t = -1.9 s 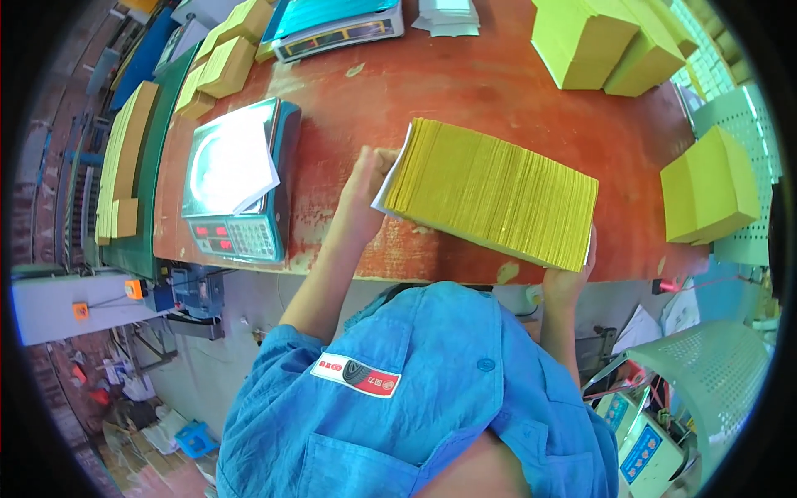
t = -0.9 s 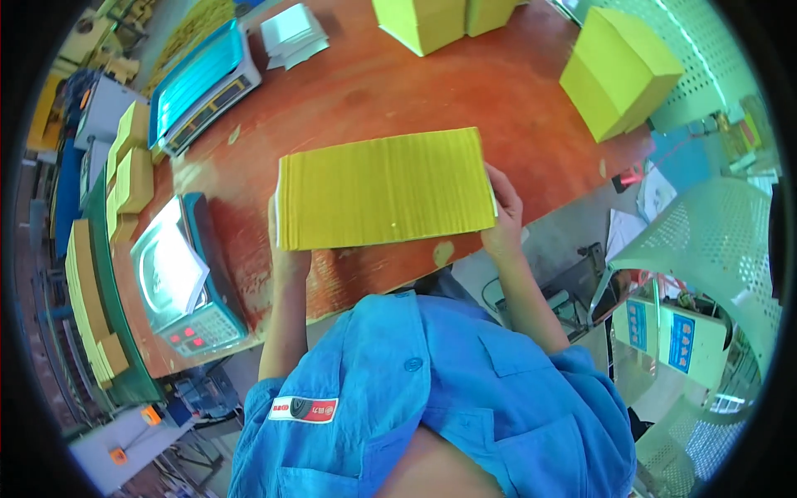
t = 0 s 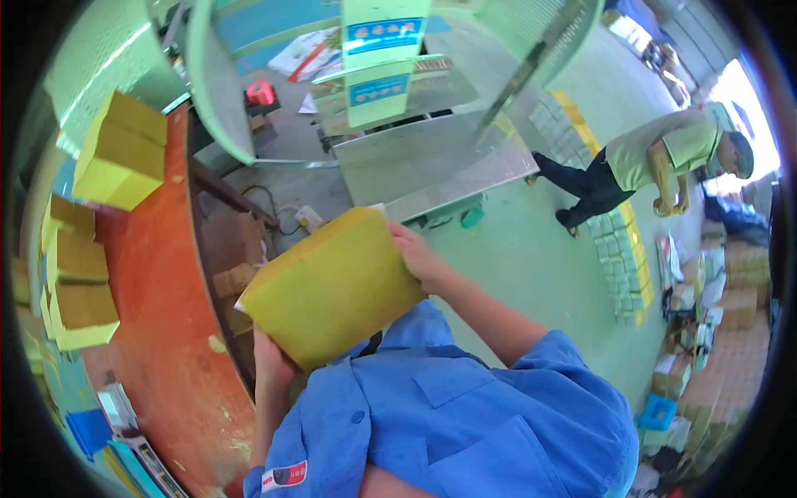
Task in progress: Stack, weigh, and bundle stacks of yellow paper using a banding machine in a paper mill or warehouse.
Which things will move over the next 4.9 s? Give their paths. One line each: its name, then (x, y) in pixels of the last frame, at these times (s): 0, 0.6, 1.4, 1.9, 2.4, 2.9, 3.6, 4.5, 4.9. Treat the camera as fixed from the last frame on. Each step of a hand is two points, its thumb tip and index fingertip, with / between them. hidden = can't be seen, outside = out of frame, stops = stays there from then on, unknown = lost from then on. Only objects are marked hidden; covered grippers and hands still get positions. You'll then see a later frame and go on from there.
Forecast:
stack of yellow paper: (334, 286) (460, 163) (457, 161) (452, 164) (460, 162) (450, 111) (443, 110) (441, 114) (440, 140)
red plastic band: hidden hidden hidden hidden hidden hidden hidden (435, 105) (433, 132)
left hand: (256, 311)/(275, 295) (410, 156)/(418, 168) (401, 162)/(401, 171) (392, 168)/(402, 173) (403, 172)/(415, 169) (413, 114)/(409, 112) (417, 109)/(409, 108) (417, 113)/(413, 113) (394, 157)/(400, 151)
right hand: (382, 239)/(370, 225) (495, 139)/(481, 142) (494, 138)/(483, 135) (493, 143)/(480, 139) (502, 140)/(488, 140) (491, 96)/(478, 94) (479, 96)/(466, 95) (470, 98)/(456, 102) (477, 123)/(463, 124)

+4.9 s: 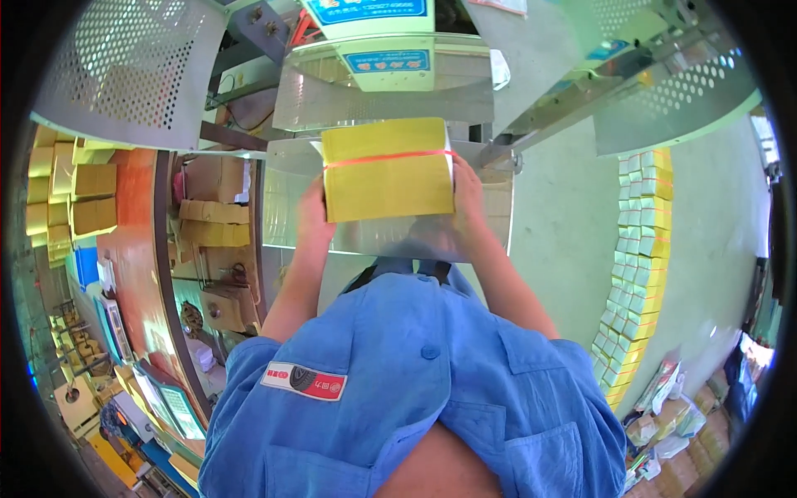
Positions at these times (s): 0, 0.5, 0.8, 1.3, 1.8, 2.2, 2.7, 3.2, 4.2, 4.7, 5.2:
stack of yellow paper: (387, 171) (391, 180) (393, 182) (392, 188) (389, 170) (399, 164) (375, 152) (459, 247) (553, 449) (576, 462) (584, 452)
red plastic band: (387, 156) (390, 166) (392, 169) (393, 179) (398, 197) hidden hidden hidden (543, 448) (566, 467) (579, 458)
left hand: (316, 177)/(334, 168) (325, 187)/(329, 181) (329, 188)/(333, 182) (325, 197)/(327, 192) (322, 188)/(335, 180) (339, 186)/(344, 171) (347, 174)/(351, 155) (396, 146)/(409, 134) (579, 430)/(575, 424) (591, 444)/(585, 442) (591, 439)/(586, 440)
right hand: (456, 164)/(443, 155) (463, 166)/(460, 162) (461, 171)/(460, 167) (463, 180)/(461, 175) (469, 159)/(461, 145) (474, 168)/(469, 154) (457, 142)/(450, 130) (548, 323)/(546, 301) (531, 477)/(532, 468) (570, 485)/(571, 477) (592, 460)/(588, 456)

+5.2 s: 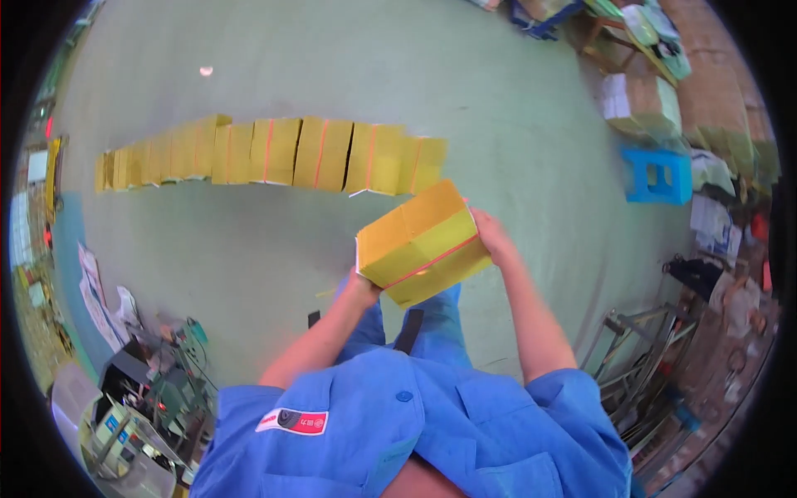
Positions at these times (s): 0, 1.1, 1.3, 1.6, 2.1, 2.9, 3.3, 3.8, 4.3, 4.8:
stack of yellow paper: (422, 244) (429, 175) (430, 171) (430, 171) hidden hidden hidden hidden hidden hidden
red plastic band: (431, 264) (430, 174) (430, 171) hidden hidden hidden hidden hidden hidden hidden
left hand: (369, 245)/(386, 244) (404, 198)/(417, 197) (375, 242)/(383, 248) (342, 356)/(343, 351) (356, 408)/(362, 401) (342, 434)/(346, 428) outside outside outside outside
right hand: (473, 207)/(462, 211) (432, 130)/(437, 132) (463, 139)/(465, 133) (462, 285)/(460, 273) (330, 226)/(324, 224) (205, 366)/(207, 362) (235, 421)/(236, 416) (243, 479)/(246, 476) outside outside

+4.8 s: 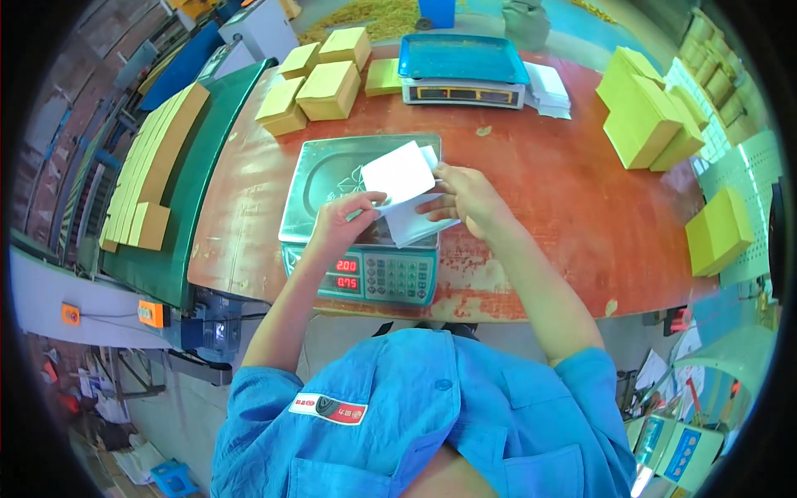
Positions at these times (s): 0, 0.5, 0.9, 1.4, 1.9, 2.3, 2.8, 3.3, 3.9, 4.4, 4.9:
white paper sheet: (398, 174) (379, 147) (390, 163) (404, 182) (402, 186) (404, 185) (403, 188) (398, 187) (385, 191) (386, 196) (724, 200)
white paper sheet: hidden hidden (410, 166) (418, 174) (417, 178) (416, 181) (428, 177) (424, 175) (414, 162) (573, 196) (662, 247)
left hand: (378, 214)/(375, 214) (403, 164)/(395, 175) (398, 168)/(395, 173) (411, 170)/(409, 175) (405, 175)/(405, 183) (410, 172)/(408, 180) (414, 176)/(410, 180) (402, 170)/(405, 180) (381, 187)/(385, 184) (383, 197)/(402, 163) (725, 191)/(724, 186)
right hand: (445, 165)/(427, 177) (420, 176)/(412, 177) (425, 181)/(416, 184) (429, 189)/(435, 194) (454, 175)/(456, 169) (427, 181)/(426, 168) (433, 180)/(439, 184) (427, 172)/(440, 176) (409, 178)/(422, 169) (592, 210)/(593, 214) (668, 257)/(668, 261)

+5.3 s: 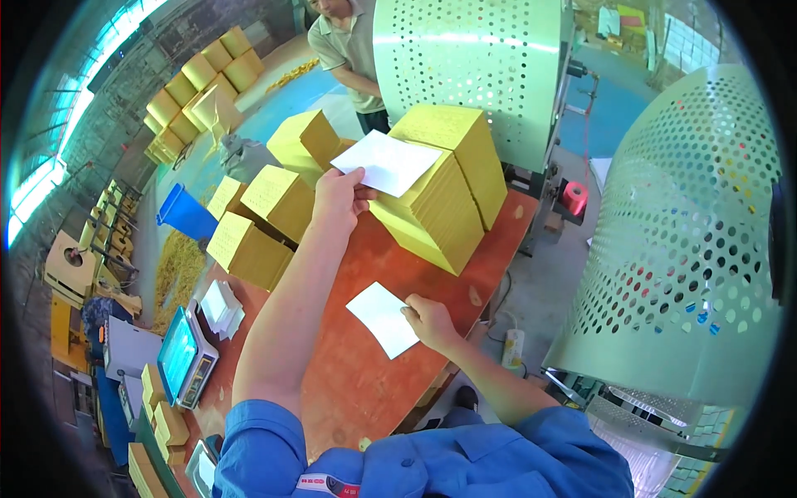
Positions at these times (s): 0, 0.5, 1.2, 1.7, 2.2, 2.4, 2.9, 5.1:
stack of yellow paper: (426, 212) (426, 212) (426, 212) (431, 205) (429, 206) (423, 249) (381, 406) (337, 410)
white paper sheet: (386, 162) (388, 170) (391, 168) (390, 168) (407, 181) (406, 221) (357, 413) hidden
white paper sheet: (385, 319) (382, 324) (382, 324) (469, 282) (452, 256) (446, 298) (467, 424) hidden
left hand: (362, 169)/(364, 168) (369, 174)/(362, 181) (370, 178)/(355, 179) (376, 128)/(360, 128) (402, 157)/(389, 160) (402, 192)/(393, 184) (351, 397)/(348, 358) (281, 437)/(284, 420)
right hand: (404, 310)/(410, 309) (402, 314)/(408, 313) (402, 315)/(410, 315) (479, 260)/(483, 245) (477, 249)/(475, 233) (472, 294)/(472, 275) (451, 418)/(449, 421) (377, 375)/(373, 372)

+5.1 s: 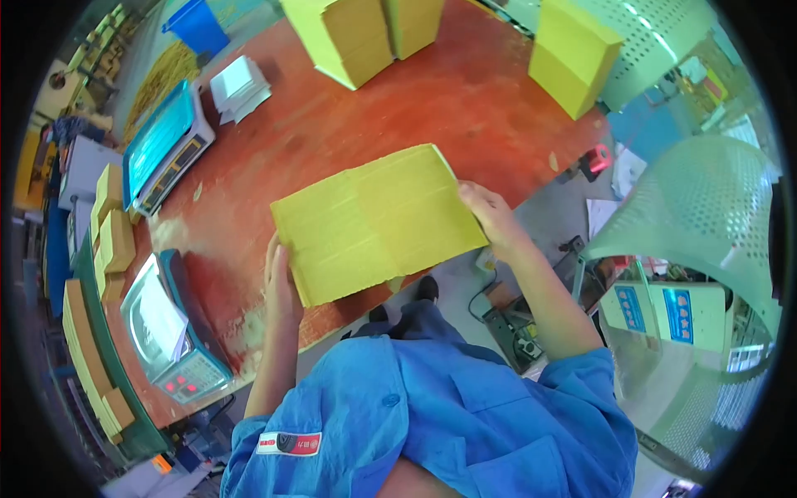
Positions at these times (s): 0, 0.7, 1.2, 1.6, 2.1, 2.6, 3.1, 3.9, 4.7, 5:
stack of yellow paper: (377, 224) (384, 221) (381, 223) (352, 216) (334, 220) (329, 226) (330, 225) (478, 361) (581, 415) (579, 414)
white paper sheet: hidden hidden hidden hidden (390, 151) (395, 160) (399, 169) (534, 383) (607, 424) (603, 423)
left hand: (285, 249)/(292, 227) (292, 238)/(305, 225) (284, 233)/(305, 230) (268, 242)/(285, 232) (285, 284)/(288, 270) (276, 292)/(277, 275) (281, 287)/(288, 270) (418, 328)/(441, 322) (589, 390)/(586, 390) (589, 390)/(583, 391)
right hand: (464, 188)/(446, 188) (480, 185)/(459, 186) (469, 189)/(452, 191) (434, 183)/(416, 169) (411, 194)/(395, 172) (413, 187)/(396, 167) (406, 189)/(390, 167) (527, 399)/(528, 379) (594, 434)/(585, 431) (595, 432)/(588, 426)

